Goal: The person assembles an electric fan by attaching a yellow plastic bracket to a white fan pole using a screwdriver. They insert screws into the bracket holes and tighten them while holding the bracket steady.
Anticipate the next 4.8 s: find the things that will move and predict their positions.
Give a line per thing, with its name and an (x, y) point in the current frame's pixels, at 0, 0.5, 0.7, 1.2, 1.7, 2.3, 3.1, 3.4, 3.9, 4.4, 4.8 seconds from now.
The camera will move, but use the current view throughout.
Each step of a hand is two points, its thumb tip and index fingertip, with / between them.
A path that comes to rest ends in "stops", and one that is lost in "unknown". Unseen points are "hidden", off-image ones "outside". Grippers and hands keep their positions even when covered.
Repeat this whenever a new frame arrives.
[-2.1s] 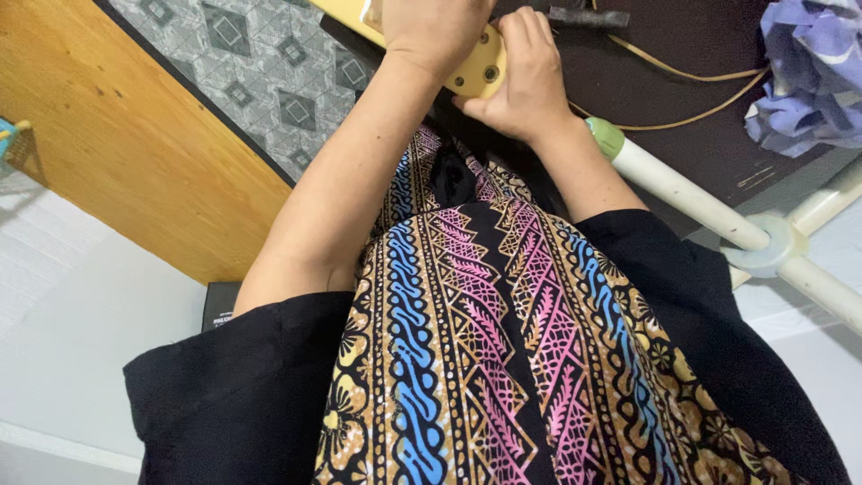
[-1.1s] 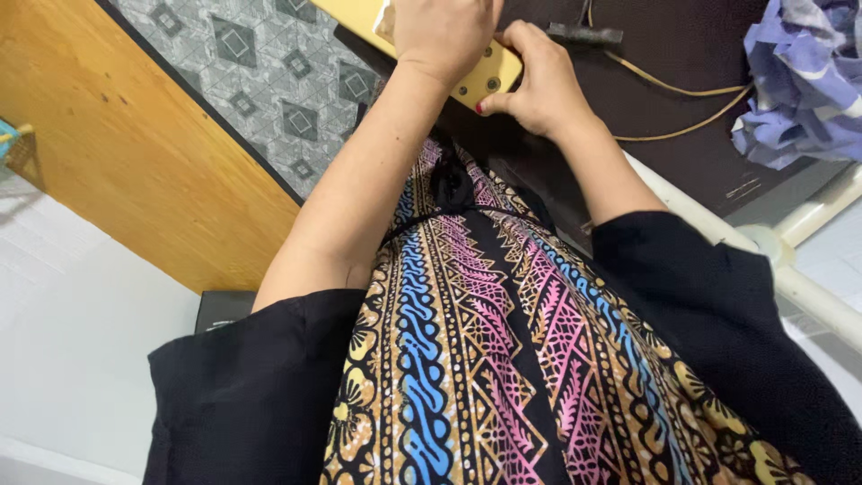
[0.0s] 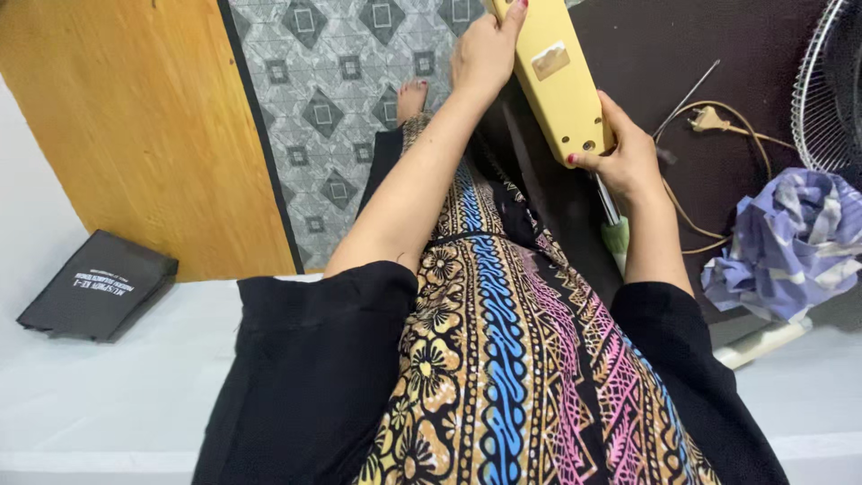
fan stand with yellow bracket and white pole: (550, 61) (549, 81) (543, 85) (544, 88) (536, 90) (526, 90) (520, 77) (525, 74) (535, 77) (531, 88) (553, 91)
left hand: outside/(506, 31) (540, 77)/(556, 28) (531, 59)/(529, 36) (523, 61)/(520, 48) (507, 51)/(512, 43) (486, 29)/(488, 15) (521, 99)/(556, 61) (528, 101)/(562, 60) (604, 112)/(614, 102) (637, 117)/(644, 117) (535, 111)/(601, 80)
right hand: (567, 163)/(595, 93) (567, 173)/(591, 103) (565, 176)/(592, 108) (570, 177)/(594, 111) (553, 169)/(597, 120) (548, 180)/(593, 127) (550, 178)/(599, 129) (553, 177)/(602, 131) (568, 170)/(610, 130) (569, 177)/(611, 136) (553, 176)/(610, 135)

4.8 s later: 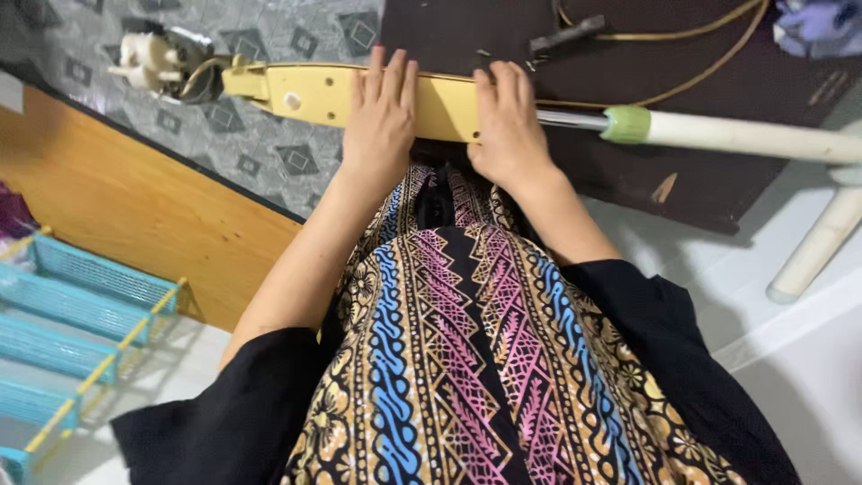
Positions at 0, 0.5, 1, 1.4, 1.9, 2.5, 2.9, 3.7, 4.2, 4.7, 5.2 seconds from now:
fan stand with yellow bracket and white pole: (391, 100) (372, 106) (368, 103) (366, 101) (376, 97) (382, 107) (389, 110) (393, 110) (384, 109) (380, 102) (374, 109)
left hand: (393, 127)/(409, 58) (383, 120)/(393, 67) (384, 118)/(392, 63) (388, 126)/(392, 63) (464, 136)/(464, 81) (459, 134)/(462, 76) (463, 152)/(470, 82) (473, 167)/(470, 85) (482, 165)/(468, 83) (473, 149)/(471, 75) (463, 149)/(472, 69)
right hand: (474, 146)/(482, 72) (467, 143)/(465, 73) (466, 145)/(463, 76) (468, 146)/(465, 72) (485, 138)/(477, 73) (487, 153)/(512, 86) (494, 158)/(511, 90) (486, 161)/(501, 94) (486, 161)/(504, 93) (514, 121)/(523, 84) (520, 82)/(526, 80)

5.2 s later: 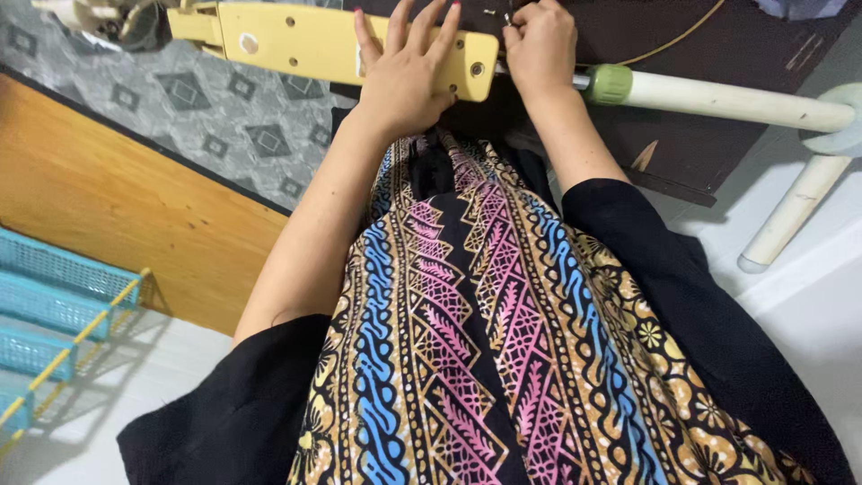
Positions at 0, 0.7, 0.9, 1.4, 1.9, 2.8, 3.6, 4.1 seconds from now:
small metal screw: (509, 20) (456, 88) (454, 86) hidden hidden hidden hidden hidden
left hand: (452, 96)/outside (446, 91)/(460, 5) (441, 94)/(459, 10) (441, 87)/(457, 12) (438, 90)/(458, 13) (432, 97)/(457, 18) (436, 97)/(456, 12) (446, 92)/(461, 21)
right hand: (510, 24)/(516, 22) (463, 96)/(466, 91) (465, 93)/(465, 89) (468, 86)/(466, 79) (462, 86)/(457, 83) (473, 89)/(496, 56) (488, 82)/(493, 81) (477, 83)/(484, 79)

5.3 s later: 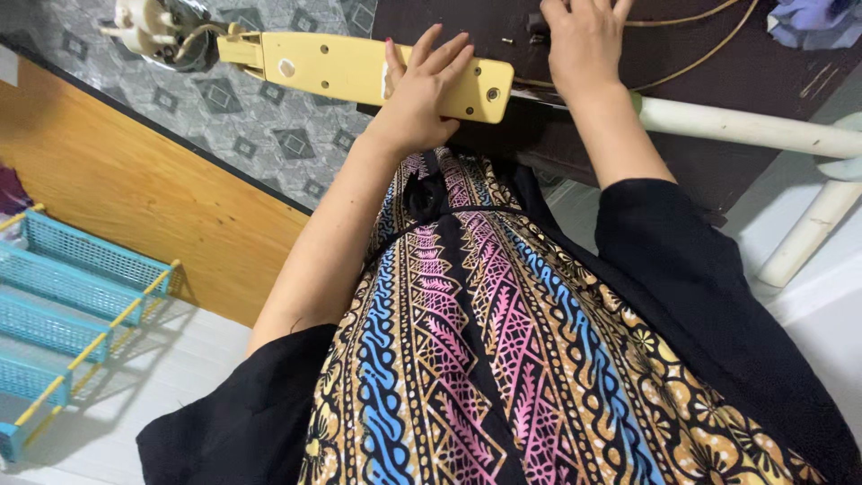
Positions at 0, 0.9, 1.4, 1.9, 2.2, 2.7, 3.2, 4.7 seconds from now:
fan stand with yellow bracket and white pole: (384, 73) (389, 66) (384, 73) (388, 69) (383, 69) (385, 67) (365, 65) (365, 65)
purple and white cloth: (816, 23) (816, 23) (816, 23) (857, 6) (753, 38) (661, 46) (646, 46) (645, 43)
black-handled screwdriver: (559, 16) (535, 40) hidden hidden hidden hidden hidden hidden
left hand: (448, 124)/(472, 48) (456, 103)/(468, 42) (460, 112)/(476, 45) (461, 115)/(482, 50) (458, 114)/(477, 49) (468, 106)/(480, 50) (476, 98)/(484, 69) (474, 116)/(452, 18)
right hand: (567, 17)/outside (539, 44)/(529, 31) unknown

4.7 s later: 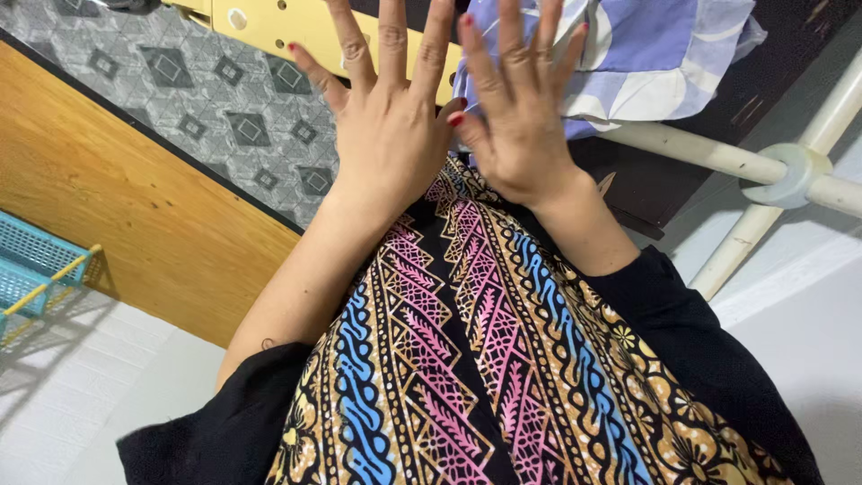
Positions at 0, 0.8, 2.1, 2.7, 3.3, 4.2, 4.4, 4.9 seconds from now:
purple and white cloth: (620, 61) (592, 55) (601, 49) stops
small metal bolt: hidden (445, 65) (454, 75) (442, 90) (449, 81) (465, 83) (463, 80) (445, 111)
left hand: (447, 110)/(439, 0) (443, 56)/(440, 54) (438, 82)/(438, 54) (438, 82)/(438, 106) (441, 92)/(434, 87) (459, 101)/(444, 83) (448, 92)/(443, 83) (437, 100)/(436, 116)
right hand: (461, 107)/(473, 30) (451, 85)/(452, 58) (461, 77)/(457, 72) (445, 90)/(449, 84) (457, 90)/(457, 80) (476, 85)/(474, 79) (468, 82)/(465, 75) (446, 111)/(445, 107)

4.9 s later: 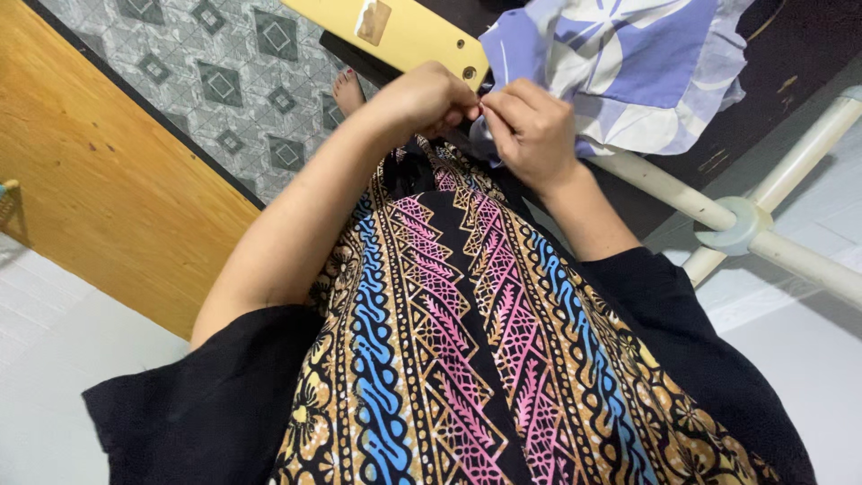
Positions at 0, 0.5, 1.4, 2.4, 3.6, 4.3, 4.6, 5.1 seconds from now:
small metal bolt: (480, 105) (472, 70) (474, 63) hidden (472, 68) (472, 60) stops
left hand: (468, 92)/(465, 108) (456, 94)/(474, 27) (453, 90)/(474, 21) (446, 90)/(475, 22) (453, 87)/(475, 18) (459, 86)/(480, 17) stops
right hand: (485, 105)/(486, 101) (476, 71)/(479, 71) (477, 62)/(479, 59) (458, 88)/(456, 84) (476, 71)/(471, 65) (492, 79)/(490, 70) (517, 78)/(518, 72) (487, 72)/(490, 71)

